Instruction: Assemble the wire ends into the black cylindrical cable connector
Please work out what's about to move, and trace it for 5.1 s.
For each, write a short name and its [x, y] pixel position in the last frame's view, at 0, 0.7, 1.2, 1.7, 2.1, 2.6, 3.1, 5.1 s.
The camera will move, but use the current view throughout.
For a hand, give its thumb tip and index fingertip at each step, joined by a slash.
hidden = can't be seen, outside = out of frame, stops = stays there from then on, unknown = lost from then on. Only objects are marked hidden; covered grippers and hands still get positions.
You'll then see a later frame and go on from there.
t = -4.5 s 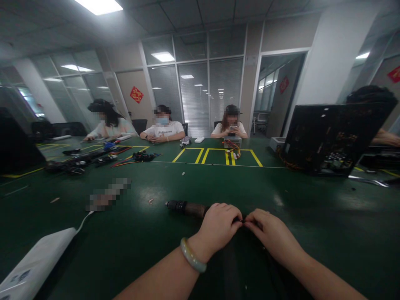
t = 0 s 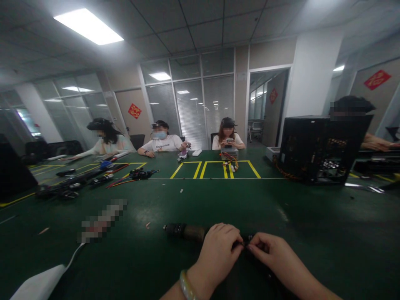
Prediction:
black cylindrical tool with cable connector: [206, 234] [206, 233] [206, 234] [207, 235] [207, 235] [208, 235] [206, 235] [279, 218]
left hand: [242, 247]/[242, 244] [241, 246]/[242, 244] [241, 246]/[242, 240] [241, 246]/[242, 241] [241, 245]/[243, 245] [236, 243]/[240, 237] [236, 243]/[241, 221] [251, 251]/[251, 225]
right hand: [250, 246]/[251, 253] [250, 245]/[247, 249] [249, 245]/[248, 250] [249, 245]/[249, 249] [247, 245]/[248, 250] [246, 244]/[245, 243] [243, 240]/[239, 232] [293, 250]/[289, 249]

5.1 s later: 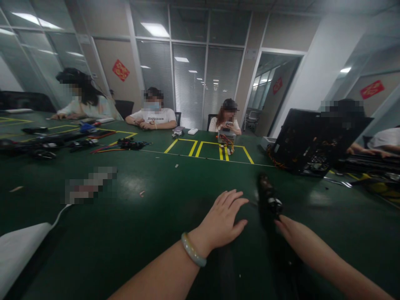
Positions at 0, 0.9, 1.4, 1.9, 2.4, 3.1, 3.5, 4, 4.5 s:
black cylindrical tool with cable connector: [270, 198] [202, 207] [204, 213] stops
left hand: [246, 222]/[250, 201] [234, 209]/[237, 206] [236, 220]/[238, 216] [237, 221]/[237, 216] [238, 220]/[238, 216] [239, 221]/[239, 216] [239, 219]/[241, 217] [238, 222]/[240, 219] [237, 221]/[239, 220]
right hand: [278, 224]/[273, 223] [246, 228]/[253, 228] [251, 229]/[247, 225] [247, 222]/[247, 224] [243, 221]/[242, 223] [242, 219]/[242, 223] [243, 217]/[243, 221] [242, 219]/[243, 224] [244, 223]/[243, 225]

